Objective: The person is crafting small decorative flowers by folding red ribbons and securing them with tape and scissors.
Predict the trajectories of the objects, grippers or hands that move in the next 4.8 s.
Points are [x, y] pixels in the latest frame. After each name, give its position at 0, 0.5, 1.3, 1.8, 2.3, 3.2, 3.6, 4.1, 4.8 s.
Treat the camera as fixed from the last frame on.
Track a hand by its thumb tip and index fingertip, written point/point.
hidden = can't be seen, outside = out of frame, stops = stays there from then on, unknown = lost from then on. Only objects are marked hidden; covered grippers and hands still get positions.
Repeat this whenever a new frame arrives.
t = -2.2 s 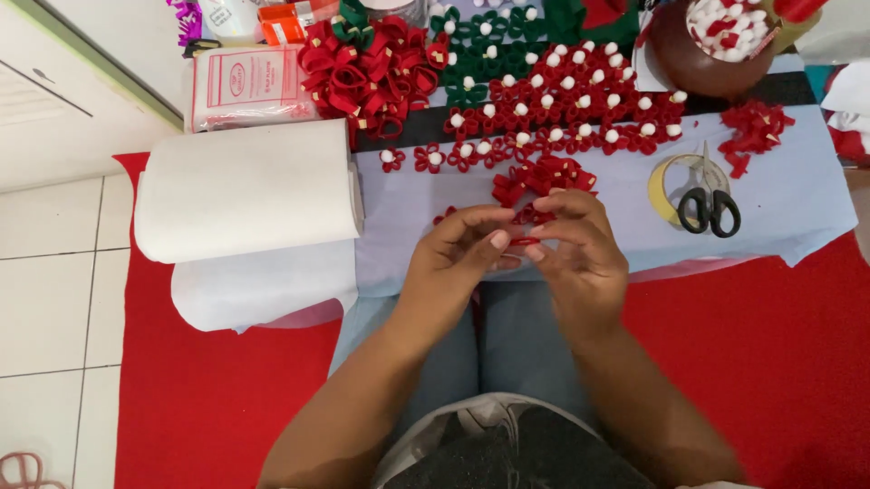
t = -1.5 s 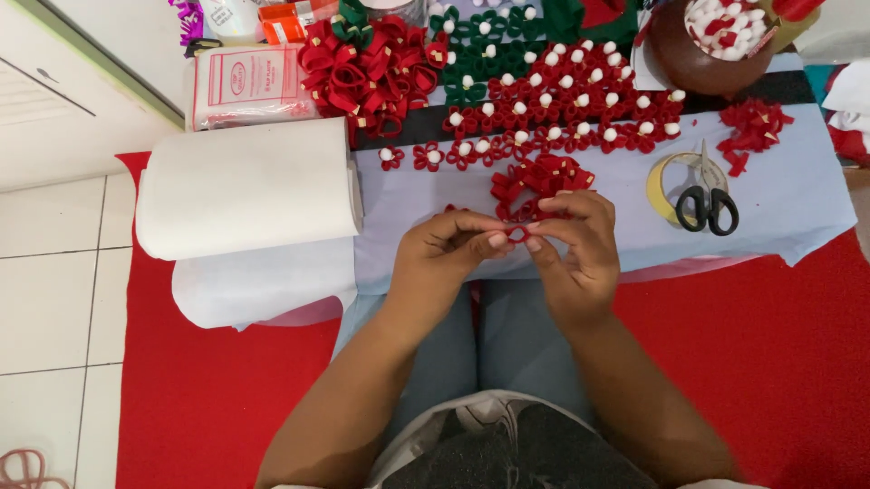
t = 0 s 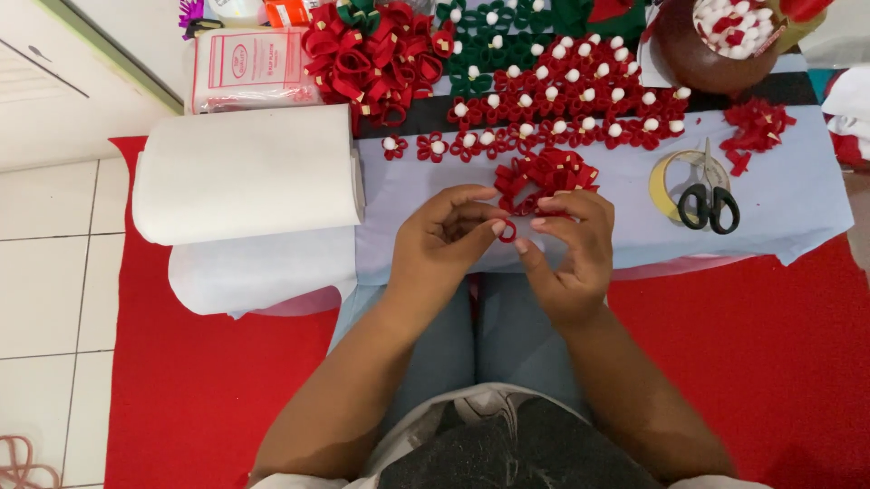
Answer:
small red ribbon loop: [507, 232] [506, 227] [489, 228] [487, 233] [465, 240] [457, 232] [476, 232] [473, 241] [474, 232]
left hand: [502, 221]/[495, 191] [497, 220]/[490, 194] [483, 218]/[479, 190] [478, 224]/[482, 193] [422, 188]/[430, 171] [424, 184]/[436, 173] [467, 215]/[474, 216] [473, 229]/[474, 232] [465, 210]/[472, 192]
right hand: [518, 234]/[534, 227] [501, 243]/[529, 215] [500, 237]/[509, 233] [489, 239]/[499, 240] [474, 243]/[479, 248] [464, 234]/[469, 239] [491, 237]/[492, 238] [483, 245]/[484, 246] [485, 237]/[489, 240]

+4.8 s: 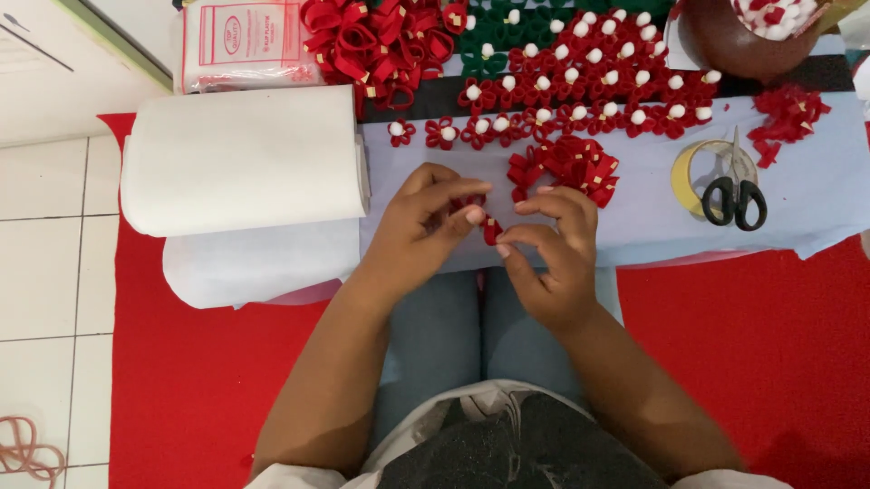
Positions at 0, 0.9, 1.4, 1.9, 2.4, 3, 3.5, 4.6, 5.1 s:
small red ribbon loop: [491, 232] [473, 228] stops
left hand: [482, 208]/[489, 189] [440, 173]/[452, 162] [439, 174]/[452, 163] [438, 174]/[451, 161] [449, 189]/[459, 168] [434, 228]/[457, 168] [430, 225]/[458, 162] [432, 223]/[447, 156] [433, 222]/[448, 158]
right hand: [501, 236]/[506, 240] [475, 232]/[481, 236] [474, 225]/[477, 231] [474, 227]/[478, 233] [488, 229]/[493, 210] [503, 216]/[496, 188] stops

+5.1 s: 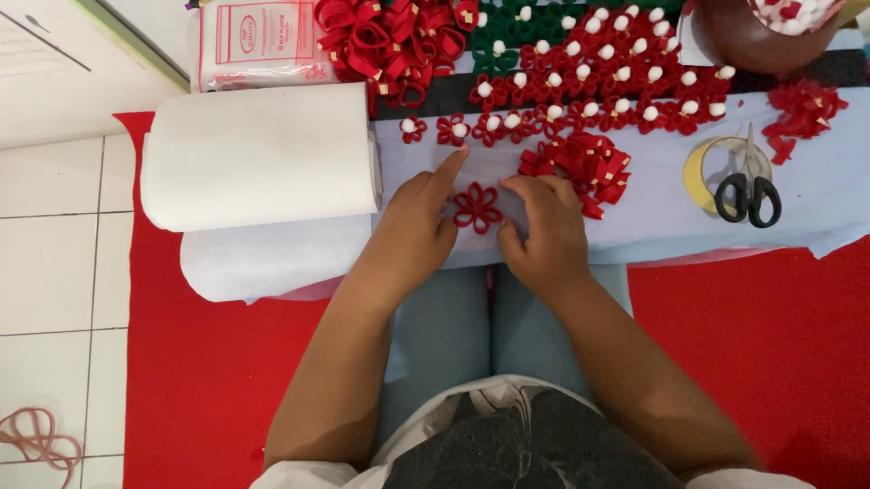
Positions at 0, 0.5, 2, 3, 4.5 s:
right hand: [510, 212]/[504, 182] [509, 212]/[503, 182] [502, 227]/[485, 201] [502, 222]/[497, 178] [500, 221]/[496, 178]

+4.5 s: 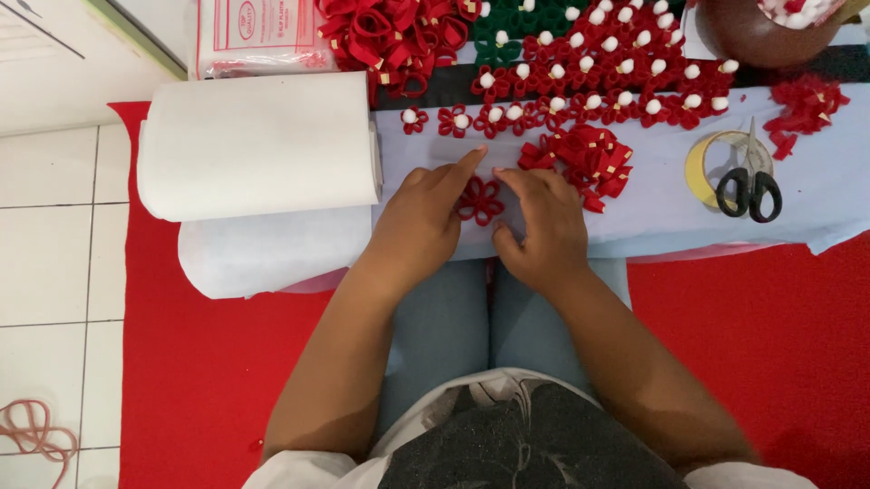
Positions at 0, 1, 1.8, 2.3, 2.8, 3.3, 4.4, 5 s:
left hand: [446, 207]/[477, 153] [451, 214]/[474, 150] [450, 213]/[467, 147] [449, 210]/[468, 148] [449, 210]/[469, 150] [450, 204]/[467, 147] [447, 203]/[466, 149] [478, 243]/[520, 234]
right hand: [501, 214]/[499, 170] [514, 207]/[502, 171] [518, 203]/[501, 170] [515, 202]/[501, 171] [513, 201]/[500, 169] [518, 201]/[503, 170] [504, 217]/[489, 188] [491, 324]/[483, 317]

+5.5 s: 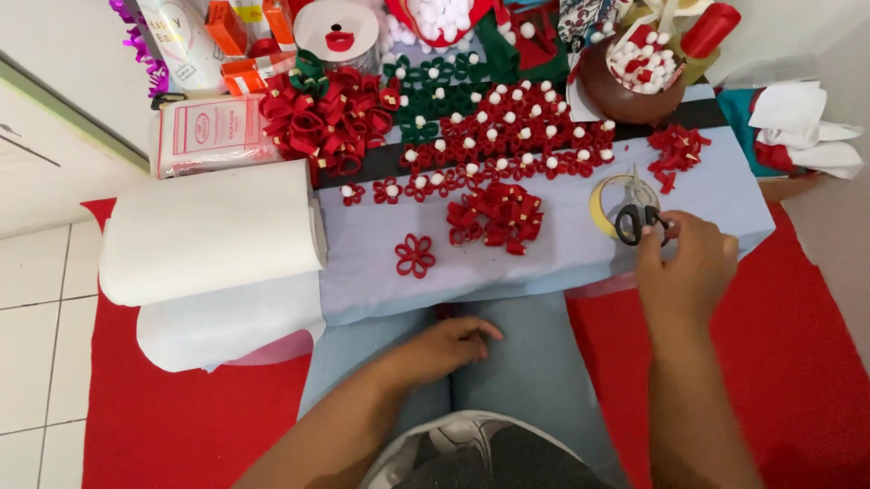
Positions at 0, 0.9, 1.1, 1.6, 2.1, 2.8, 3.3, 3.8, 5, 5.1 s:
black-handled scissors: [639, 213] [619, 209] [697, 222] [544, 314] [562, 283] [523, 302] [498, 307] [493, 307] [502, 281] [498, 272]
yellow tape roll: [623, 206] [614, 202] [624, 217] [482, 321] [517, 356] [490, 333] [485, 341] [478, 349] stops
left hand: [478, 348]/[501, 341] [485, 339]/[498, 335] [489, 340]/[507, 328] [501, 344]/[491, 320] [494, 358]/[499, 332] [489, 358]/[489, 293] [484, 355]/[475, 290] [489, 353]/[468, 274] [494, 339]/[496, 297] [494, 346]/[499, 299]
right hand: [651, 227]/[665, 216] [604, 231]/[617, 196] [625, 229]/[699, 216] [505, 344]/[534, 289] [519, 329]/[548, 269] [511, 321]/[522, 289] [500, 322]/[491, 292] [495, 322]/[486, 289] [500, 300]/[497, 262] [497, 300]/[492, 256]

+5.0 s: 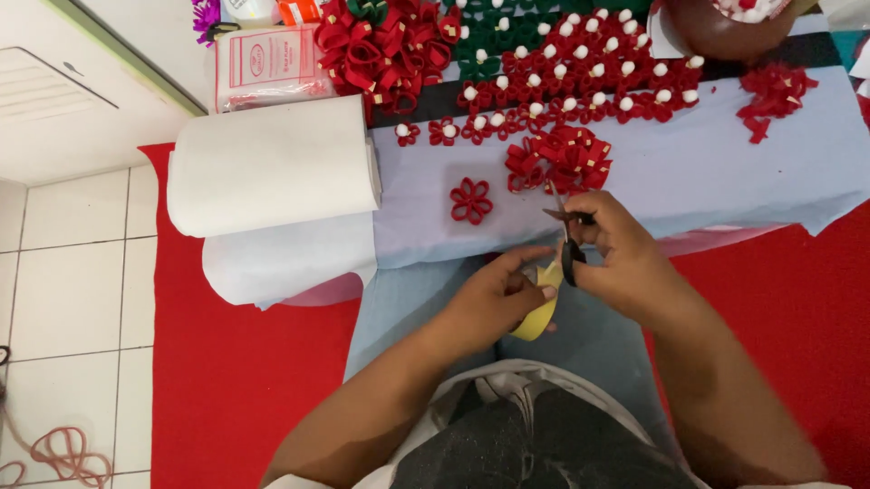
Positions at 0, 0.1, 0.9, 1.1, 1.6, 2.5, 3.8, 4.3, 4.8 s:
black-handled scissors: [568, 234] [566, 223] [581, 226] [608, 263] [600, 289] [593, 288] [588, 291] stops
left hand: [555, 293]/[557, 251] [556, 300]/[562, 253] [545, 298]/[552, 271] [532, 289]/[541, 262] [535, 292]/[545, 266] [537, 296]/[543, 265] [538, 302]/[547, 270] [540, 309]/[537, 243] [540, 304]/[541, 249]
right hand: [564, 254]/[563, 213] [560, 254]/[559, 206] [568, 259]/[574, 202] [601, 301]/[587, 252] [598, 321]/[574, 288] [587, 315]/[562, 288] [580, 319]/[566, 291] [576, 316]/[563, 288] [575, 316]/[561, 284]

